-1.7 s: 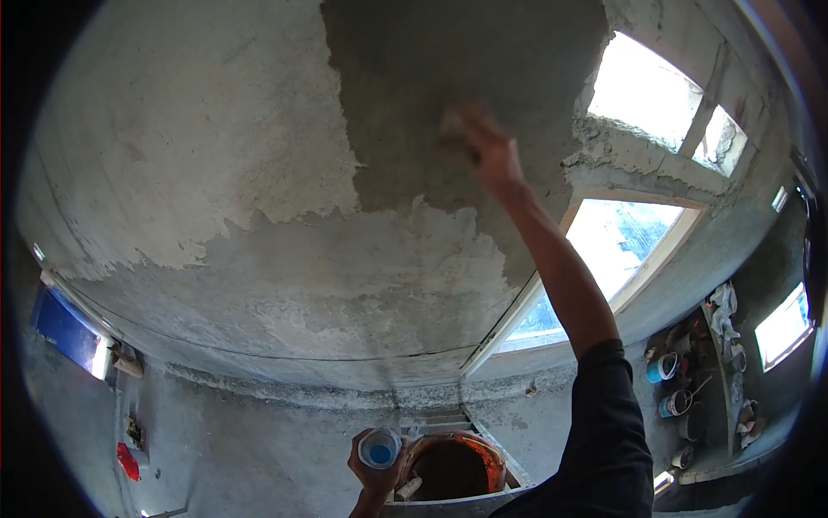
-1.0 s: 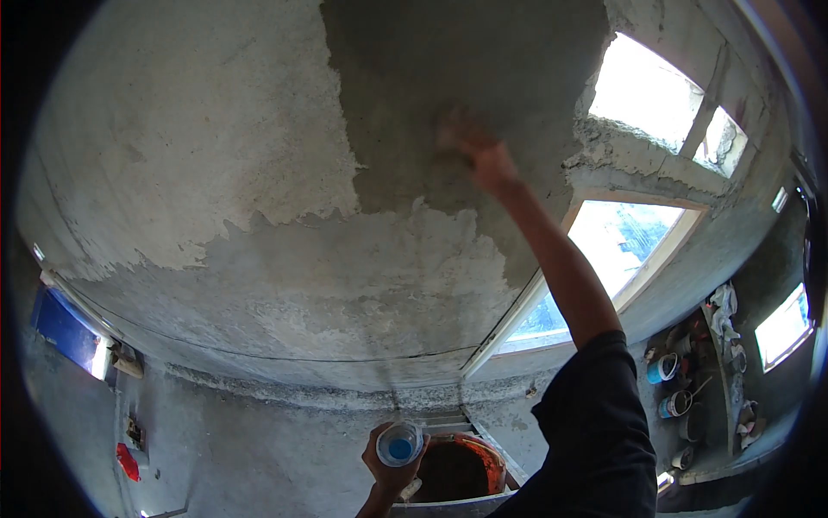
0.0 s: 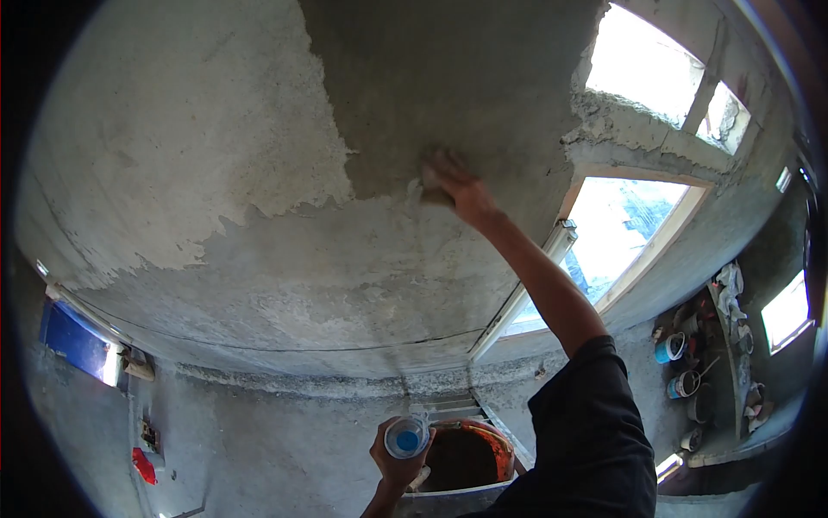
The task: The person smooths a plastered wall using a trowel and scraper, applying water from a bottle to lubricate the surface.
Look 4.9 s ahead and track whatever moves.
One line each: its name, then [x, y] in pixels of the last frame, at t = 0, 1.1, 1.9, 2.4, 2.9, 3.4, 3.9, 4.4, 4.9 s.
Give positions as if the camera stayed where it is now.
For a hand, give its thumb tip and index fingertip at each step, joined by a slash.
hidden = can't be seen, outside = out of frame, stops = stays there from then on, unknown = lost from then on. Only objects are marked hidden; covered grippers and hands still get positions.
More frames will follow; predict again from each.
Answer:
plastic water bottle with blue cap and label: [406, 439] [424, 451] [438, 456] [436, 423] [379, 419] [383, 411] [390, 416] [400, 418] [402, 417]
flat brown smoothing pad: [439, 179] [486, 416] [504, 412] [530, 365] [541, 107] [547, 111] [542, 98] [536, 102] [533, 98]
left hand: [435, 434]/[405, 423] [453, 442]/[432, 413] [464, 456]/[448, 423] [459, 417]/[431, 397] [393, 410]/[370, 402] [398, 401]/[377, 393] [409, 408]/[384, 399] [417, 410]/[396, 400] [418, 410]/[397, 401]
right hand: [447, 179]/[436, 151] [480, 414]/[471, 405] [506, 413]/[501, 401] [524, 364]/[521, 356] [541, 112]/[553, 91] [544, 134]/[559, 100] [536, 118]/[555, 86] [536, 114]/[554, 80] [533, 119]/[547, 82]

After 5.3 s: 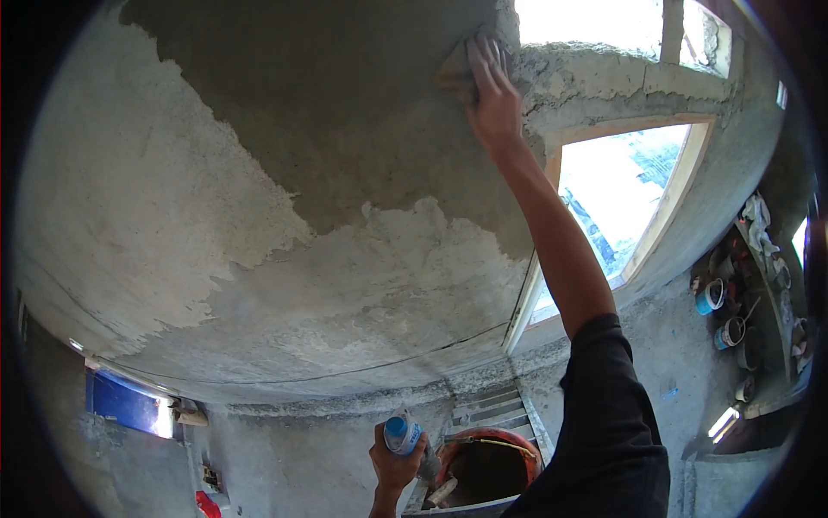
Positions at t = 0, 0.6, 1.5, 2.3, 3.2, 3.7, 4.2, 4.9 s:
plastic water bottle with blue cap and label: [406, 442] [409, 445] hidden [412, 450] [419, 449] [418, 451] stops
flat brown smoothing pad: [466, 67] [472, 126] [462, 84] [482, 103] [465, 122] [465, 122] [482, 120] [486, 67]
right hand: [471, 93]/[474, 44] [478, 144]/[474, 100] [476, 103]/[466, 54] [484, 122]/[498, 73] [482, 144]/[469, 96] [479, 155]/[465, 110] [490, 144]/[482, 101] [488, 87]/[484, 44]

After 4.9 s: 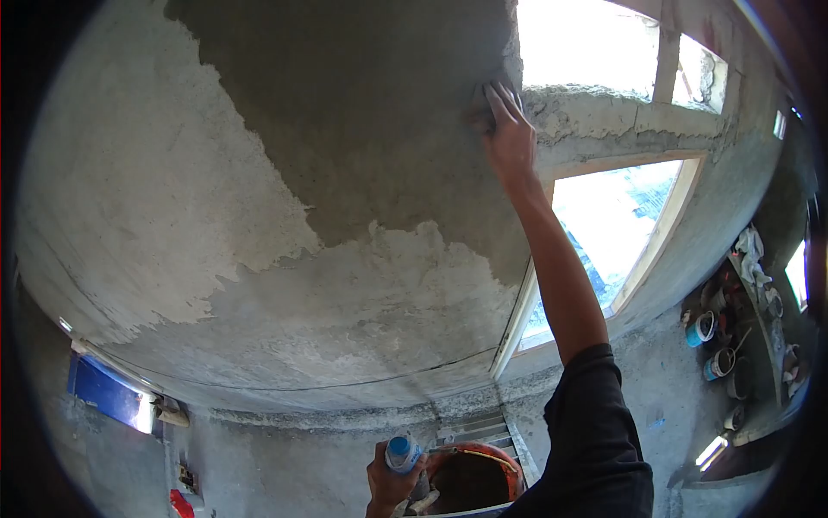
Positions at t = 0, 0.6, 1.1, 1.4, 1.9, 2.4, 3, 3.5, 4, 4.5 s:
plastic water bottle with blue cap and label: [406, 461] [405, 463] [409, 466] [406, 465] [423, 470] [441, 491] [445, 479] [433, 483] [461, 487] [457, 491]
flat brown smoothing pad: [490, 107] [486, 130] [488, 122] [456, 213] [520, 404] [518, 435] [533, 447] [566, 428] [547, 438] [519, 470]
left hand: [422, 457]/[400, 447] [420, 460]/[397, 450] [426, 461]/[401, 450] [423, 459]/[399, 448] [448, 463]/[423, 443] [483, 483]/[459, 456] [480, 475]/[451, 439] [463, 479]/[442, 448] [472, 487]/[481, 459] [466, 495]/[484, 452]
right hand: [491, 125]/[490, 86] [494, 154]/[491, 114] [501, 143]/[495, 102] [474, 217]/[456, 191] [529, 398]/[521, 393] [516, 438]/[518, 424] [529, 450]/[530, 441] [568, 431]/[569, 421] [551, 448]/[553, 424] [563, 459]/[512, 458]

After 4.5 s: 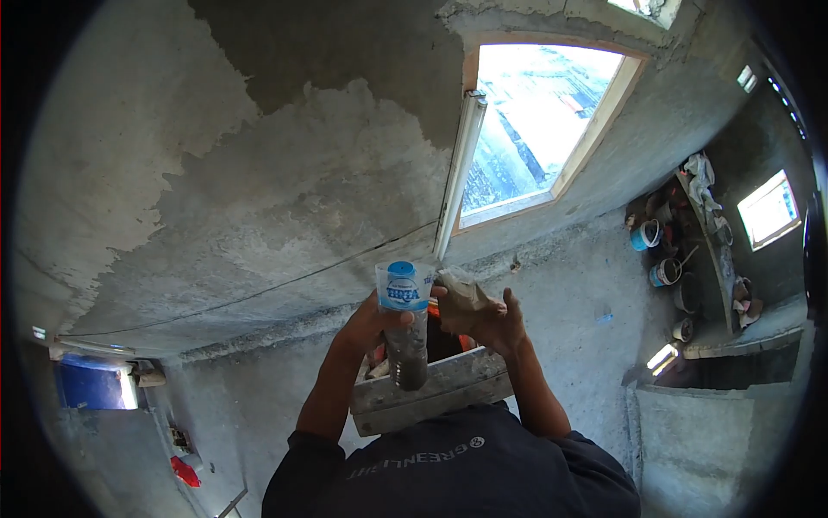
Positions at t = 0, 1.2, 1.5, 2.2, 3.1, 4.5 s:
plastic water bottle with blue cap and label: [405, 320] [347, 280] [357, 281] [351, 291] [352, 285] [359, 291]
flat brown smoothing pad: [466, 302] outside outside outside outside outside
left hand: [413, 316]/[427, 279] [365, 286]/[357, 273] [375, 287]/[367, 280] [366, 292]/[358, 290] [369, 290]/[359, 285] [379, 288]/[368, 289]
right hand: [508, 286]/[456, 290] outside outside outside outside outside

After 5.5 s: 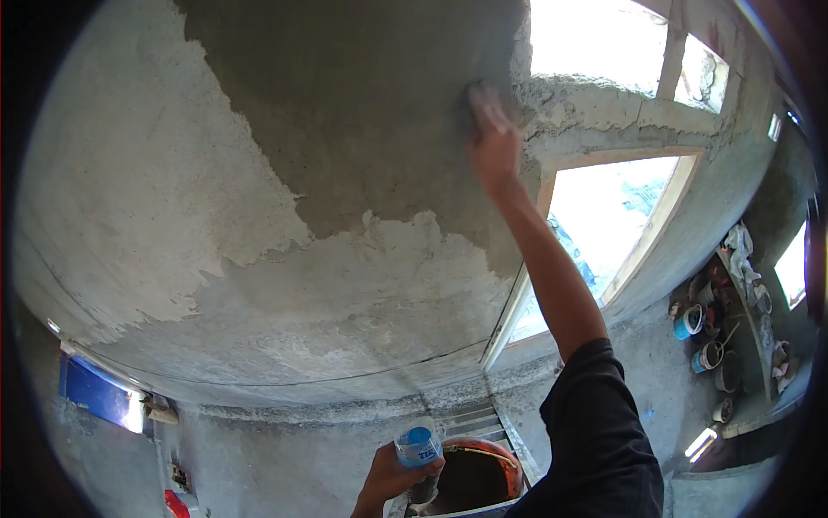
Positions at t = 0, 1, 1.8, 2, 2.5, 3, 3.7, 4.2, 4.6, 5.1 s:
plastic water bottle with blue cap and label: [419, 460] [421, 462] [421, 462] [423, 462] [418, 464] [416, 461] [440, 462] [427, 443] [411, 425] [410, 428]
flat brown smoothing pad: [479, 107] [471, 168] [509, 120] [509, 122] [515, 124] [500, 358] [508, 432] [515, 368] [507, 304] [532, 278]
left hand: [442, 462]/[425, 453] [443, 466]/[429, 456] [443, 465]/[428, 455] [444, 466]/[429, 456] [440, 467]/[426, 457] [440, 455]/[421, 441] [479, 461]/[453, 434] [463, 436]/[440, 414] [437, 419]/[419, 403] unknown
right hand: [485, 128]/[473, 90] [480, 185]/[466, 152] [508, 139]/[503, 103] [511, 142]/[511, 106] [518, 141]/[517, 106] [504, 336]/[499, 332] [513, 420]/[509, 414] [522, 352]/[518, 346] [522, 283]/[503, 279] [547, 276]/[533, 259]

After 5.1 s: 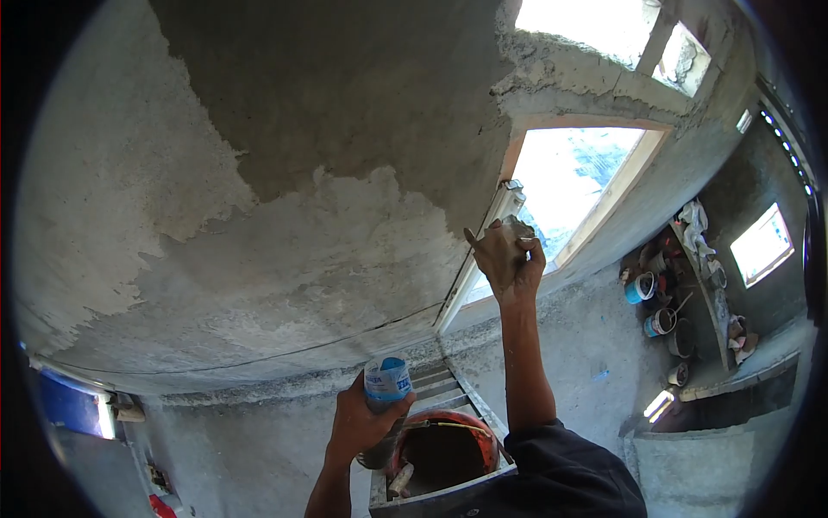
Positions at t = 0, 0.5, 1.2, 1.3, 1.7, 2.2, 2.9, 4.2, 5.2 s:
plastic water bottle with blue cap and label: [384, 412] [383, 415] [371, 415] [367, 414] [367, 416] [367, 422] [370, 424] [377, 426] hidden
flat brown smoothing pad: [505, 241] [481, 277] [493, 93] [480, 76] [499, 82] [480, 80] [475, 96] [457, 120] [518, 121]
right hand: [521, 239]/[506, 220] [501, 256]/[491, 252] [474, 96]/[491, 75] [462, 82]/[476, 60] [486, 91]/[503, 68] [465, 91]/[485, 65] [461, 113]/[479, 77] [457, 144]/[456, 110] [529, 111]/[514, 105]

